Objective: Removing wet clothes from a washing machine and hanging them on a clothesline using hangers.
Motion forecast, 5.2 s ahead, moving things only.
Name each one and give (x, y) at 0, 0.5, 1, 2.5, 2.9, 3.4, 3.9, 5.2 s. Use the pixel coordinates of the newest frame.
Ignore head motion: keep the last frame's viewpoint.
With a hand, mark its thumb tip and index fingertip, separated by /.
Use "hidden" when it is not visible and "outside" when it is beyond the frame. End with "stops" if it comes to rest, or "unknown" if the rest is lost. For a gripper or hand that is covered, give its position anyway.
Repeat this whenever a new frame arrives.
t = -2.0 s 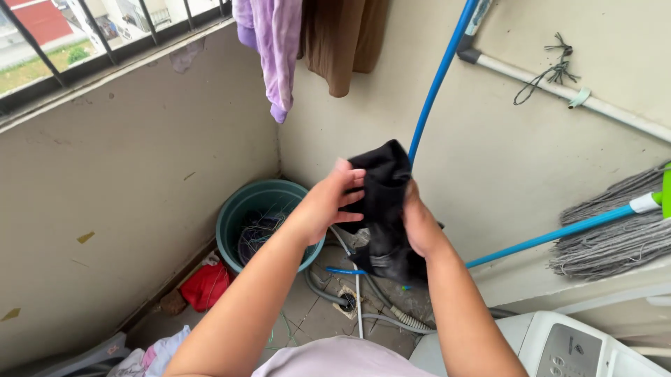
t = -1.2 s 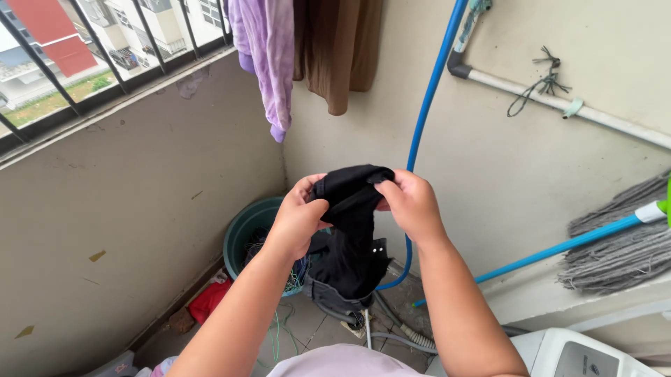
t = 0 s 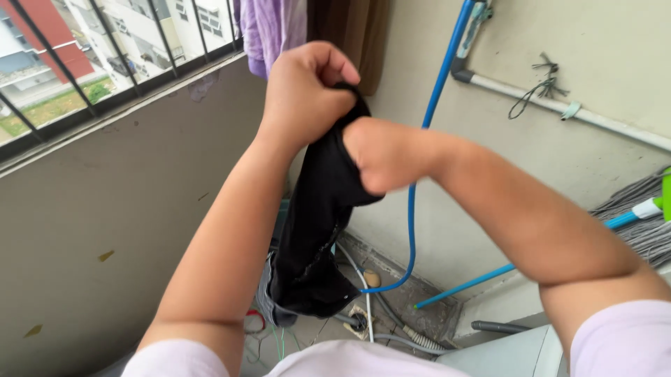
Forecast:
black jeans: (318, 220) (300, 203) (295, 209) (278, 208) (269, 165) (294, 214) (303, 212) (303, 206)
left hand: (342, 93)/(347, 77) (314, 189)/(304, 129) (318, 196)/(307, 107) (265, 159)/(263, 139) (242, 148)/(259, 126) (265, 138)/(284, 142) (304, 161)/(308, 169) (301, 160)/(306, 161)
right hand: (353, 183)/(357, 180) (343, 132)/(328, 138) (347, 179)/(320, 160) (368, 171)/(353, 163) (435, 137)/(438, 113) (313, 167)/(319, 138) (369, 138)/(340, 144) (378, 172)/(378, 161)

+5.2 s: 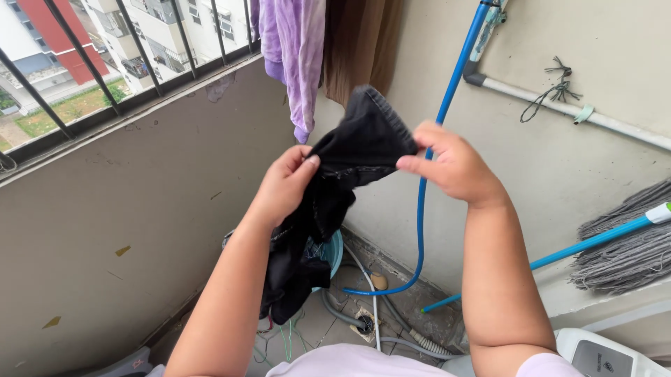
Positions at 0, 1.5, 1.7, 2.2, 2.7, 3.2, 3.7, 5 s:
black jeans: (320, 204) (371, 202) (360, 203) (389, 202) (360, 180) (368, 209) (418, 218) (370, 238)
left hand: (318, 160)/(323, 161) (332, 197)/(326, 153) (347, 167)/(315, 108) (335, 149)/(341, 144) (341, 123)/(358, 101) (349, 182)/(308, 146) (362, 158)/(365, 141) (392, 184)/(411, 159)
right hand: (394, 172)/(394, 161) (405, 129)/(363, 128) (424, 151)/(368, 152) (423, 164)/(415, 166) (388, 190)/(403, 169) (434, 135)/(408, 136) (452, 133)/(434, 135) (465, 117)/(473, 107)

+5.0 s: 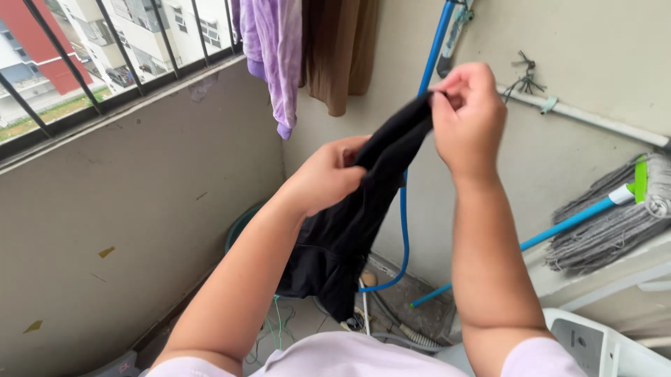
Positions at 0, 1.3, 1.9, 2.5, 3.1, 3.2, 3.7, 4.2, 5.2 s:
black jeans: (346, 220) (338, 208) (318, 199) (300, 195) (279, 185) (294, 198) (302, 202) (311, 191) (312, 203)
left hand: (366, 169)/(383, 145) (325, 191)/(327, 171) (292, 134)/(305, 141) (284, 132)/(289, 122) (308, 104)/(308, 117) (305, 94)/(312, 119) (310, 114)/(306, 109) (306, 119)/(305, 119) (305, 164)/(313, 149)
right hand: (429, 102)/(435, 92) (368, 143)/(349, 140) (342, 149)/(339, 146) (339, 136)/(338, 135) (344, 99)/(349, 100) (307, 126)/(309, 119) (337, 117)/(336, 116) (346, 105)/(341, 106) (348, 109)/(329, 116)

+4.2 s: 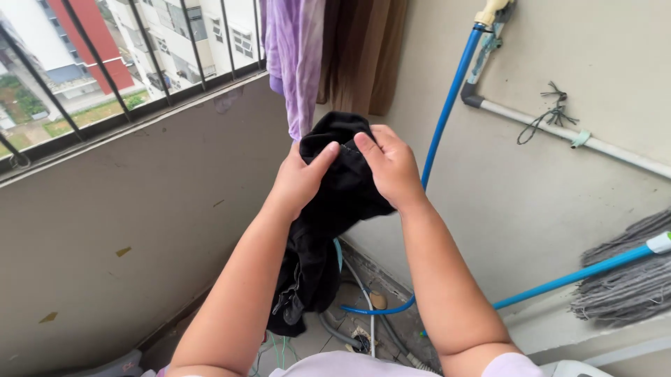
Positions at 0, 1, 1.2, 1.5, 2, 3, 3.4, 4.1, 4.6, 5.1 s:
black jeans: (325, 215) (326, 225) (330, 230) (326, 236) (304, 211) (295, 204) (318, 201) (300, 207) (292, 189) (314, 244)
left hand: (326, 143)/(326, 141) (322, 186)/(331, 171) (308, 168)/(323, 161) (320, 174)/(327, 151) (291, 175)/(280, 176) (261, 124)/(275, 130) (262, 124)/(293, 117) (257, 144)/(273, 140) (254, 144)/(244, 131) (289, 143)/(316, 136)
right hand: (366, 133)/(361, 132) (370, 133)/(350, 139) (363, 139)/(370, 140) (336, 166)/(340, 160) (384, 133)/(379, 124) (359, 204)/(342, 187) (344, 149)/(366, 136) (396, 141)/(389, 133) (427, 154)/(424, 153) (350, 173)/(329, 202)

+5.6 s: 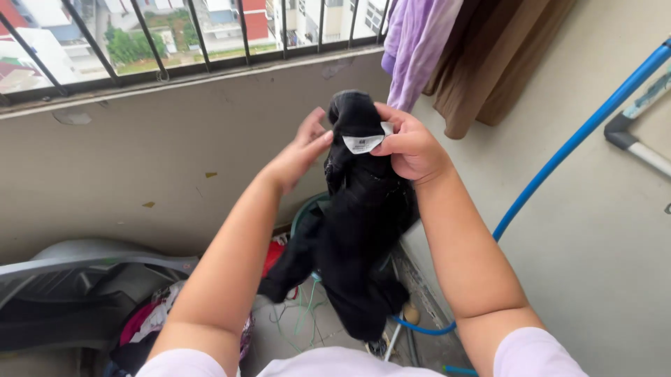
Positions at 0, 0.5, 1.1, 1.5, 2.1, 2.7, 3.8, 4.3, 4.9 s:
black jeans: (356, 225) (413, 218) (299, 209) (227, 189) (101, 142) (69, 200) (307, 186) (393, 190) (400, 162)
thin gray wire hanger: hidden hidden hidden hidden outside outside (410, 116) (470, 112) (490, 92)
left hand: (332, 138)/(323, 112) (320, 147)/(329, 136) (262, 120)/(233, 91) (105, 204)/(115, 179) (4, 246)/outside outside (257, 105)/(286, 84) (341, 92)/(372, 59) (380, 35)/(403, 13)
right hand: (382, 150)/(360, 105) (483, 139)/(498, 140) (343, 191)/(342, 148) (273, 91)/(266, 70) outside outside (498, 113)/(483, 98) (531, 191)/(552, 115) (549, 165)/(584, 134)

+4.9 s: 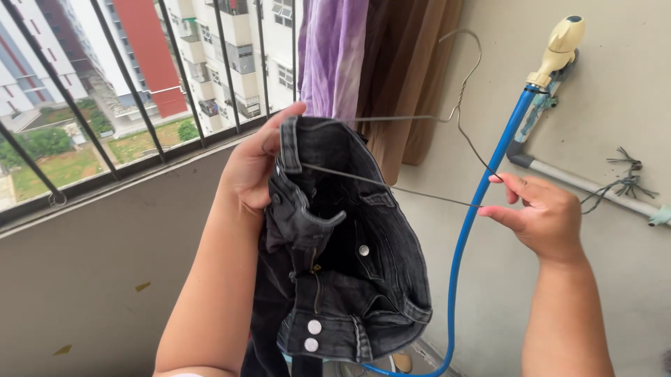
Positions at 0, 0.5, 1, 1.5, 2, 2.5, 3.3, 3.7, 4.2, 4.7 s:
black jeans: (341, 246) (329, 230) (326, 247) (309, 224) (306, 229) (312, 234) (350, 252) (350, 254) (351, 256) (374, 242)
thin gray wire hanger: (404, 157) (340, 137) (354, 162) (351, 153) (294, 164) (298, 166) (331, 185) (344, 178) (358, 182) (393, 174)
left hand: (286, 130)/(303, 104) (191, 121)/(268, 83) (309, 151)/(327, 124) (270, 141)/(266, 127) (217, 145)/(206, 146) (233, 140)/(223, 142) (339, 209)/(379, 172) (361, 209)/(405, 187) (372, 199)/(422, 180) (396, 207)/(444, 164)
right hand: (475, 213)/(493, 179) (416, 189)/(446, 165) (419, 214)/(492, 187) (377, 227)/(390, 212) (447, 215)/(425, 210) (440, 210)/(411, 205) (484, 224)/(441, 218) (463, 207)/(426, 216) (460, 232)/(454, 212) (487, 198)/(491, 187)

